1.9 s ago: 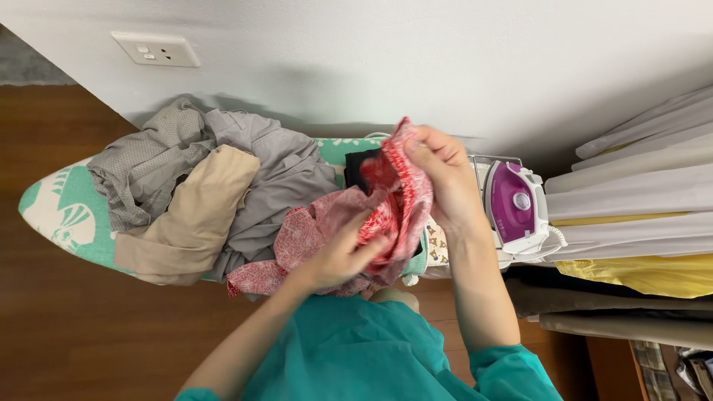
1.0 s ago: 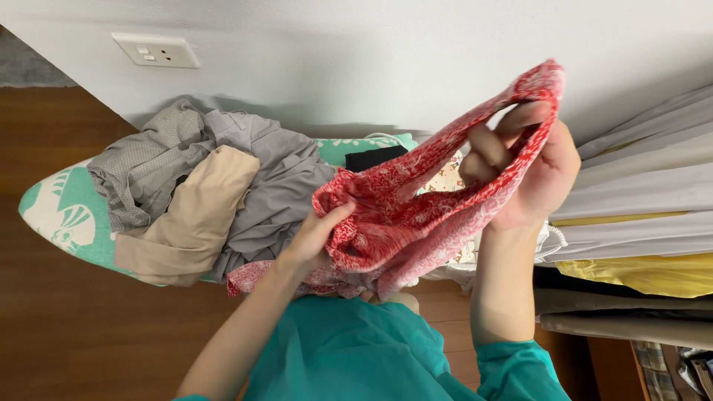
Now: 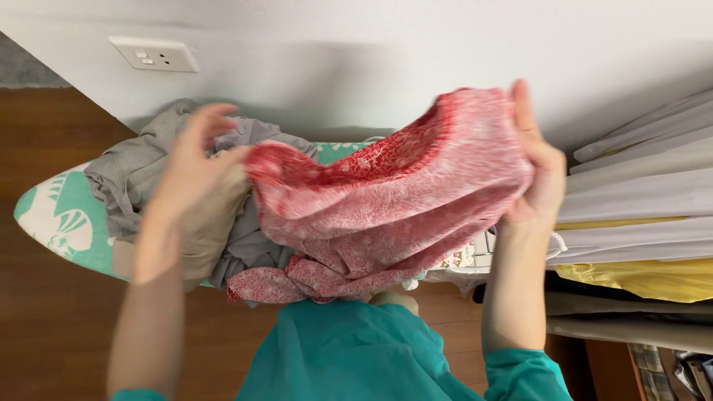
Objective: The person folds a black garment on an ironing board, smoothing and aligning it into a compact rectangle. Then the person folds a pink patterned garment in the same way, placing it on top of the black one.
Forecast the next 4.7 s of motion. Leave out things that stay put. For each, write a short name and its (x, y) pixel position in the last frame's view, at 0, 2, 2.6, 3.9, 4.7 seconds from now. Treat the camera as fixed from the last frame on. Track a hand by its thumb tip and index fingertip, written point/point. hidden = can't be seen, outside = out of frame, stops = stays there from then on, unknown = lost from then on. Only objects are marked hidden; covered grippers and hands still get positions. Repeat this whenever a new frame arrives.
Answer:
pink patterned garment: (384, 206) (371, 61) (329, 226) (312, 181) (325, 207)
left hand: (248, 150)/(235, 107) (72, 52)/(64, 13) (208, 260)/(231, 242) (204, 218)/(226, 202) (185, 194)/(204, 180)
right hand: (515, 136)/(519, 85) outside/(704, 72) (540, 280)/(524, 294) (436, 222)/(424, 209) (457, 229)/(451, 226)

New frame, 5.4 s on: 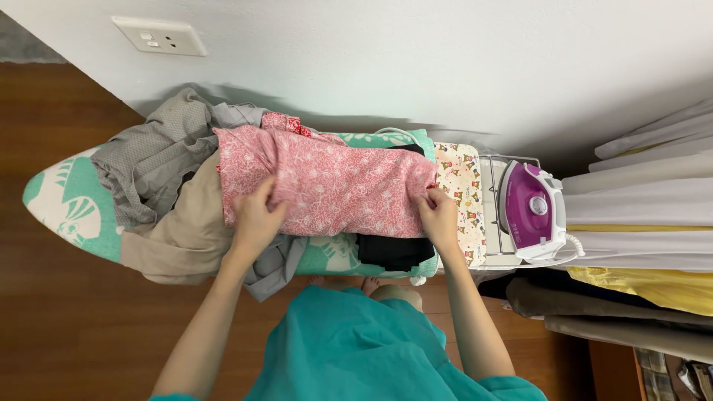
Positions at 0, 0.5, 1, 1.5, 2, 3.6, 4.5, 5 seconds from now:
pink patterned garment: (329, 184) (334, 199) (334, 198) (332, 190) (332, 193) (274, 156) (313, 222) (300, 227)
left hand: (292, 205)/(283, 177) (328, 232)/(327, 229) (309, 247)/(309, 240) (317, 216)/(329, 194) (310, 208)/(306, 213) unknown
right hand: (416, 197)/(424, 202) (408, 202)/(407, 206) (440, 178)/(413, 173) (421, 185)/(408, 178) (420, 192)/(407, 187) (525, 160)/(509, 152) (425, 208)/(428, 208) (393, 208)/(381, 182)

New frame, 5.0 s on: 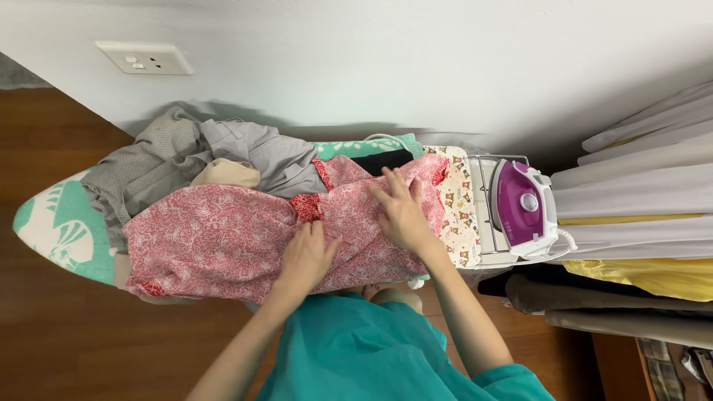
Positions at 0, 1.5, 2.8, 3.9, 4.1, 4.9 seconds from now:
pink patterned garment: (295, 236) (310, 226) (306, 215) (317, 212) (299, 204) (296, 133)
left hand: (337, 241)/(321, 230) (163, 228)/(177, 212) (166, 229)/(168, 221) (211, 251)/(218, 246) (93, 206)/(102, 203) (184, 218)/(186, 215)
right hand: (386, 213)/(373, 188) (452, 146)/(448, 140) (456, 196)/(437, 194) (457, 211)/(449, 215) (505, 170)/(489, 175) (598, 64)/(581, 54)

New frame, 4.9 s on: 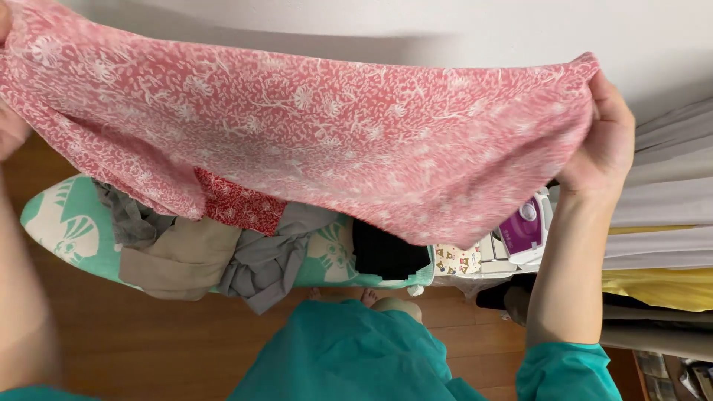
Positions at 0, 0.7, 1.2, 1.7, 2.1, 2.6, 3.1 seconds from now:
pink patterned garment: (306, 134) (322, 76) (298, 109) (284, 263) (295, 215) (289, 218) (288, 220)
left hand: (191, 216)/(193, 213) (132, 205)/(132, 197) (27, 237)/(19, 223) (63, 344)/(56, 331) (159, 184)/(144, 158) (171, 260)/(125, 264) (145, 238)/(138, 234)
right hand: (599, 73)/(584, 64) outside (641, 156)/(626, 147) (489, 304)/(483, 304) (447, 184)/(443, 179) (387, 222)/(390, 201) (384, 224)/(386, 205)

